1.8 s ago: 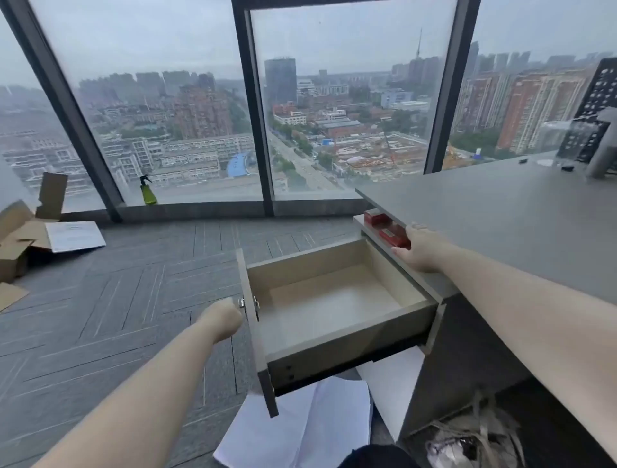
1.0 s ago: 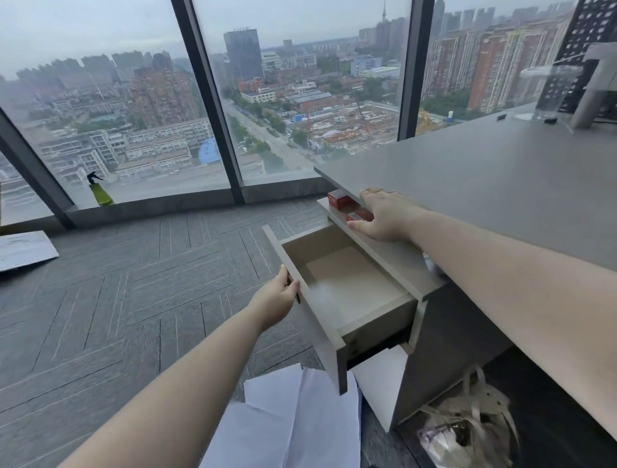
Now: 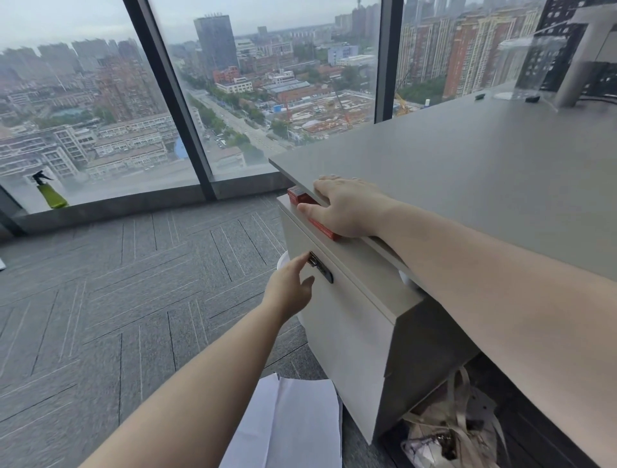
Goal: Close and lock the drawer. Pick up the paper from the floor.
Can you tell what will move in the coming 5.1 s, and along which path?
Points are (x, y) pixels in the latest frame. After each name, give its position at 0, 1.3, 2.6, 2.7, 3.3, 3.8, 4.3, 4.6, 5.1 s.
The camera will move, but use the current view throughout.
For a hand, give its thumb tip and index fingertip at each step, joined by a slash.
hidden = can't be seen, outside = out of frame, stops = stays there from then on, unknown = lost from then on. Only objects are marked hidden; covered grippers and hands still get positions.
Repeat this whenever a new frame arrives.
stack of white paper: (289, 425) (289, 425) (289, 425) (289, 425) (267, 452) (265, 441) (278, 449) (270, 445) (279, 450)
left hand: (309, 277)/(307, 248) (310, 258)/(307, 270) (235, 427)/(227, 408) (234, 441)/(225, 426) outside (211, 464)/(208, 467) (227, 450)/(223, 448) (245, 433)/(221, 438) (264, 442)/(242, 447)
right hand: (298, 202)/(316, 200) (296, 206)/(314, 198) (271, 392)/(278, 378) (282, 405)/(288, 388) (318, 442)/(341, 426) (322, 422)/(322, 425) (318, 436)/(348, 432) (288, 431)/(311, 427) (291, 441)/(312, 429)

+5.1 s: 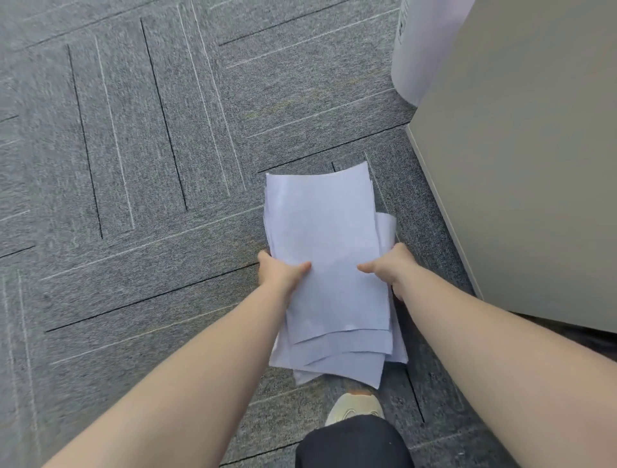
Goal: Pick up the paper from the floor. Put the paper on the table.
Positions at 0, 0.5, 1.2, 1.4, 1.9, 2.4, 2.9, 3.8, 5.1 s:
stack of white paper: (328, 270) (332, 74) hidden hidden hidden hidden hidden hidden hidden
left hand: (309, 259)/(275, 255) (268, 112)/(265, 101) unknown
right hand: (352, 268)/(381, 256) (364, 155)/(375, 136) unknown

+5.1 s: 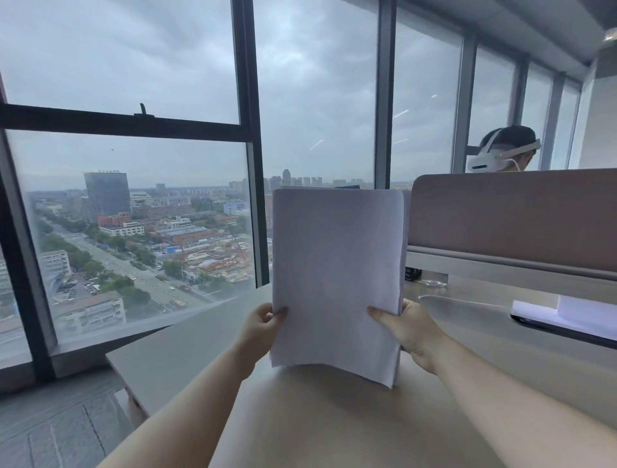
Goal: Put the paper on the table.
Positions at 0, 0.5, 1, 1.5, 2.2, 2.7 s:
stack of white paper: (337, 282) (342, 329) (347, 307) (345, 338) (348, 343) (348, 344)
left hand: (287, 307)/(293, 313) (289, 317)/(285, 332) (297, 303)/(299, 302) (293, 328)/(295, 323) (293, 333)/(292, 325) (285, 328)/(286, 326)
right hand: (365, 309)/(365, 302) (375, 330)/(376, 333) (364, 312)/(369, 310) (366, 351)/(363, 345) (405, 349)/(399, 348) (393, 362)/(396, 364)

